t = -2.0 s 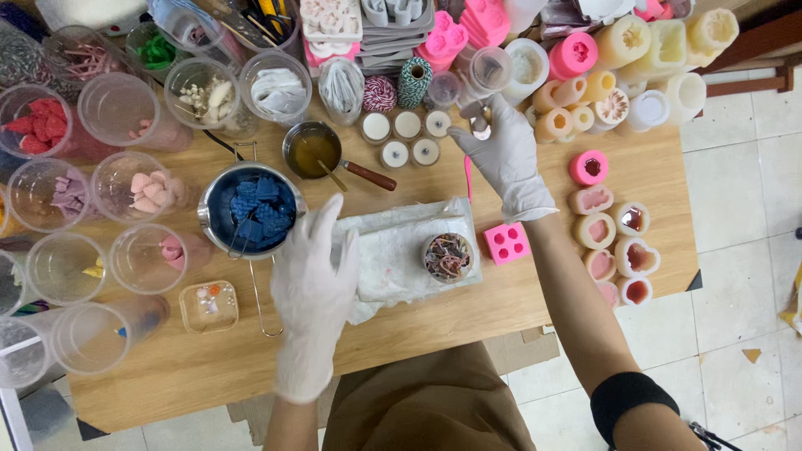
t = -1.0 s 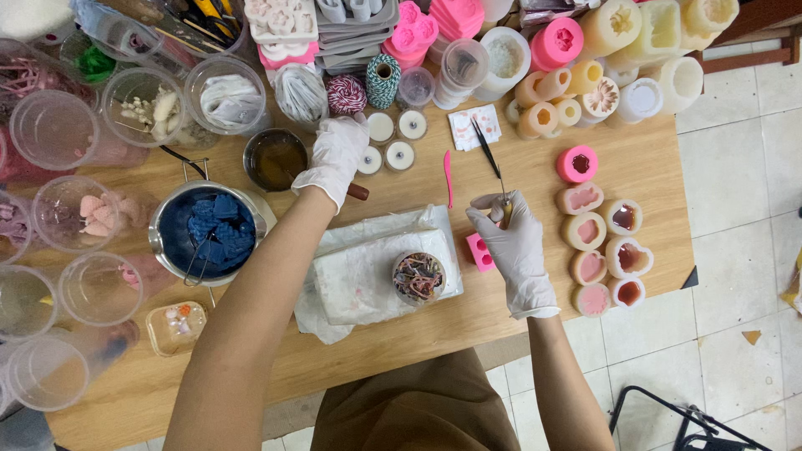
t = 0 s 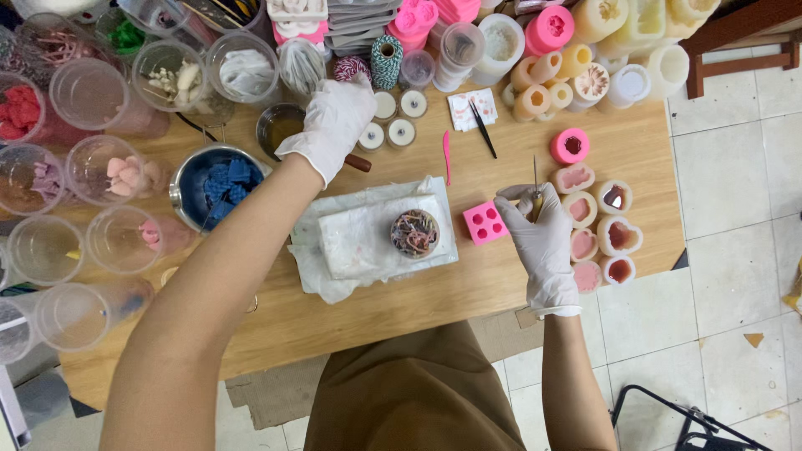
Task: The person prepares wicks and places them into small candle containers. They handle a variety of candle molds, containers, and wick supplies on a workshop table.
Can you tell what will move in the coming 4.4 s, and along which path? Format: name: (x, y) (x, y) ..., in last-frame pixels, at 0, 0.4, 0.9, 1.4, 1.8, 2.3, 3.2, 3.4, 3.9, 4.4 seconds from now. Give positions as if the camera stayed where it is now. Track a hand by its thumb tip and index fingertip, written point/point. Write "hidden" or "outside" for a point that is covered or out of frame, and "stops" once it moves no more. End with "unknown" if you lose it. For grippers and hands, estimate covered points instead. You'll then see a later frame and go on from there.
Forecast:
wooden-handled awl: (536, 198) (538, 238) (540, 279) (528, 281) (531, 285) (531, 284) (532, 405) (534, 418) (536, 443) (540, 450)
white tealight candle in clear cup: (355, 104) hidden hidden hidden hidden (379, 236) stops
short white wick: hidden hidden hidden hidden hidden (425, 223) (457, 373) (461, 394) (465, 429) (463, 439)
small metal wick tab: hidden hidden hidden hidden hidden hidden (443, 371) (444, 398) (446, 441) (446, 443)
left hand: (352, 100)/(354, 81) (350, 208)/(352, 191) (367, 208)/(363, 208) (416, 227)/(415, 221) (428, 207)/(423, 202) (418, 234)/(424, 225) (460, 378)/(446, 358) (450, 399)/(444, 387) (455, 437)/(447, 431) (453, 441)/(448, 439)
right hand: (499, 202)/(514, 204) (501, 238)/(517, 250) (508, 279)/(525, 293) (500, 283)/(516, 296) (505, 287)/(520, 298) (494, 287)/(502, 266) (468, 375)/(488, 387) (468, 389)/(494, 405) (469, 433)/(487, 416) (474, 436)/(487, 437)

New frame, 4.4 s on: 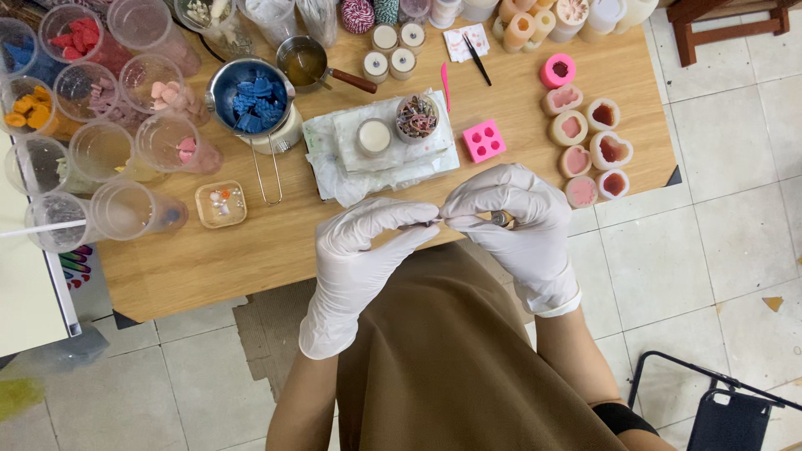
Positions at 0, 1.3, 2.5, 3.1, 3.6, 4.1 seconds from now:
wooden-handled awl: (501, 218) (493, 215) (424, 119) (384, 124) (379, 125) (377, 124)
short white wick: (439, 219) (430, 215) (391, 132) (379, 133) stops
small metal wick tab: (425, 223) (416, 219) hidden (376, 134) stops
left hand: (432, 228)/(425, 211) (417, 224)/(412, 203) (361, 216)/(332, 175) (338, 236)/(314, 201) stops
right hand: (449, 223)/(456, 211) (436, 220)/(443, 202) (406, 127)/(422, 117) (390, 129)/(394, 116) stops

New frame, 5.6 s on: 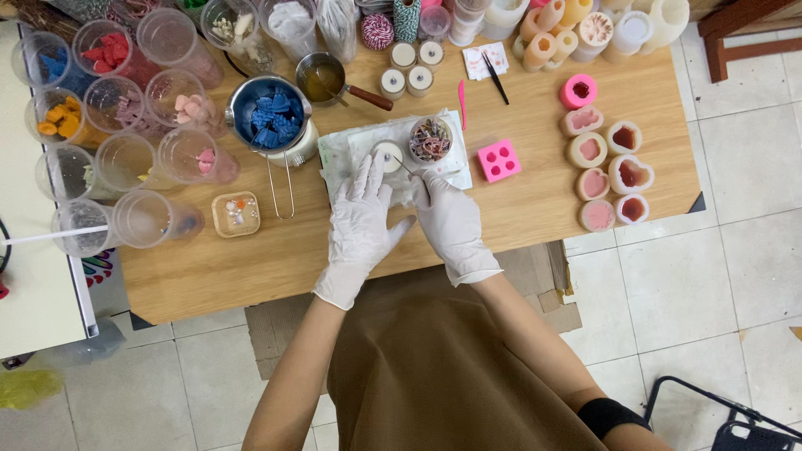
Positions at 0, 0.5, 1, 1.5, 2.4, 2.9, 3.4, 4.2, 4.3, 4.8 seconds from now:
wooden-handled awl: (412, 174) (412, 179) (412, 180) (415, 178) (421, 181) (417, 182) (442, 166) (489, 199) (496, 187) (508, 188)
white tealight candle in clear cup: (387, 157) (387, 157) (387, 157) (387, 157) (387, 157) (387, 157) (387, 157) (351, 114) (354, 81) (366, 76)
short white wick: (387, 157) (387, 157) (387, 157) (387, 157) (387, 157) (387, 157) (387, 157) (351, 114) (354, 82) hidden
small metal wick tab: (387, 157) (388, 157) (387, 156) (386, 156) (384, 159) (384, 159) (384, 159) (351, 113) (354, 79) hidden
left hand: (411, 222)/(385, 194) (407, 224)/(387, 193) (403, 224)/(388, 187) (405, 220)/(387, 196) (405, 213)/(391, 188) (405, 216)/(390, 183) (397, 216)/(371, 200) (367, 133)/(342, 90) (364, 102)/(343, 58) (377, 96)/(360, 71)
right hand: (416, 181)/(418, 180) (410, 182)/(418, 187) (408, 181)/(415, 183) (415, 184)/(420, 183) (421, 183)/(424, 180) (417, 186)/(422, 187) (402, 188)/(438, 167) (460, 198)/(473, 192) (464, 189)/(477, 183) (481, 185)/(499, 192)

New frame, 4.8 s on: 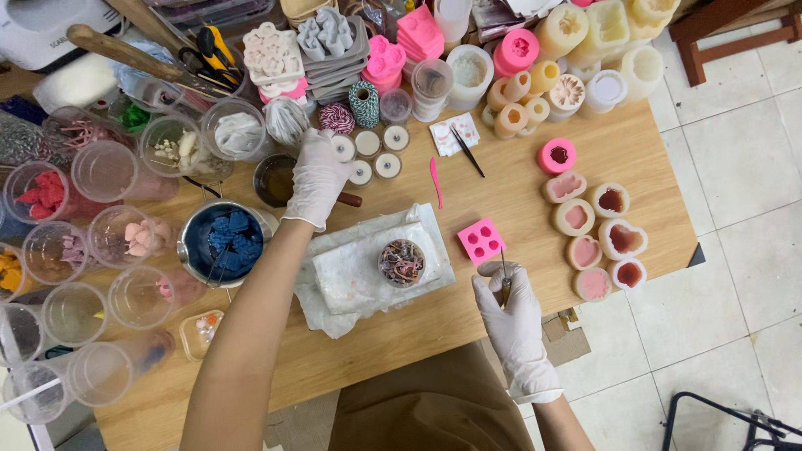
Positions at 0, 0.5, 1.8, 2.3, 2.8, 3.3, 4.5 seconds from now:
wooden-handled awl: (505, 283) (497, 283) (484, 285) (485, 287) (486, 288) (487, 286) (499, 288)
left hand: (355, 164)/(332, 140) (343, 162)/(321, 137) (354, 159)/(324, 151) (337, 169)/(326, 157) (364, 192)/(315, 135) (358, 186)/(326, 137) (355, 136)/(358, 133)
right hand: (476, 280)/(496, 288) (472, 280)/(480, 277) (460, 284)/(471, 279) (459, 288)/(472, 287) (461, 287)/(471, 281) (463, 286)/(481, 289) (475, 284)/(490, 286)

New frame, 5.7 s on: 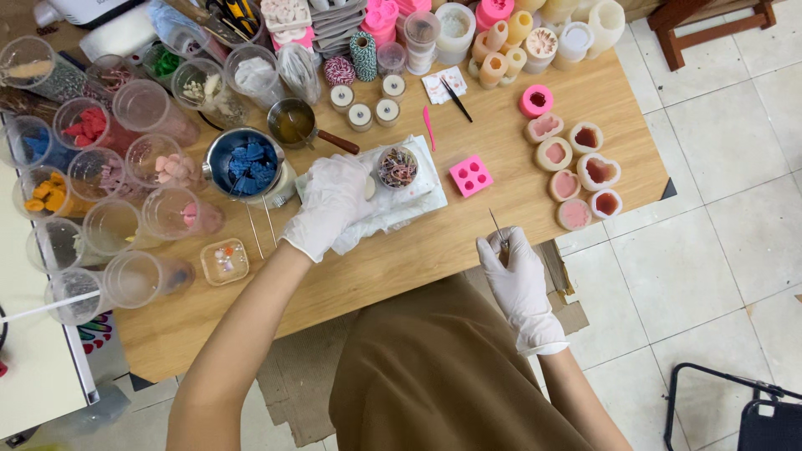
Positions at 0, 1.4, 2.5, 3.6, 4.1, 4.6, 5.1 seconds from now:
wooden-handled awl: (503, 244) (507, 249) (477, 239) (468, 219) (465, 220) (477, 223) (457, 238)
short white wick: hidden hidden hidden hidden (394, 169) (400, 167) (414, 228)
left hand: (376, 203)/(361, 173) (376, 156)/(372, 141) (391, 182)/(398, 168) (390, 183)/(386, 174) (390, 171)/(387, 169) (388, 172)/(391, 161) (407, 242)/(402, 224)
right hand: (480, 243)/(497, 249) (486, 249)/(501, 255) (456, 240)/(473, 243) (448, 221)/(464, 224) (443, 220)/(456, 219) (452, 219)/(458, 216) (422, 248)/(425, 230)

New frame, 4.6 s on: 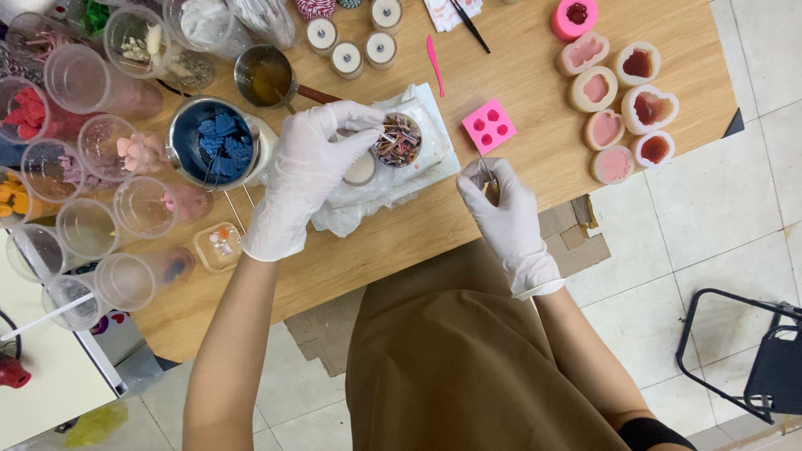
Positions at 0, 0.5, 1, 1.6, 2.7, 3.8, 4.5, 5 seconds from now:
wooden-handled awl: (491, 185) (466, 213) (469, 221) (474, 217) (514, 190) stops
short white wick: (392, 128) (413, 210) (417, 222) (423, 218) (462, 185) stops
left hand: (378, 136)/(381, 119) (406, 226)/(397, 207) (409, 229)/(402, 213) (415, 225)/(408, 212) (368, 157)/(378, 145) (373, 157)/(374, 140) (368, 152)/(362, 144) (364, 154)/(374, 143)
right hand: (460, 182)/(468, 177) (424, 227)/(428, 204) (427, 231)/(428, 217) (434, 226)/(437, 219) (474, 193)/(476, 188) stops

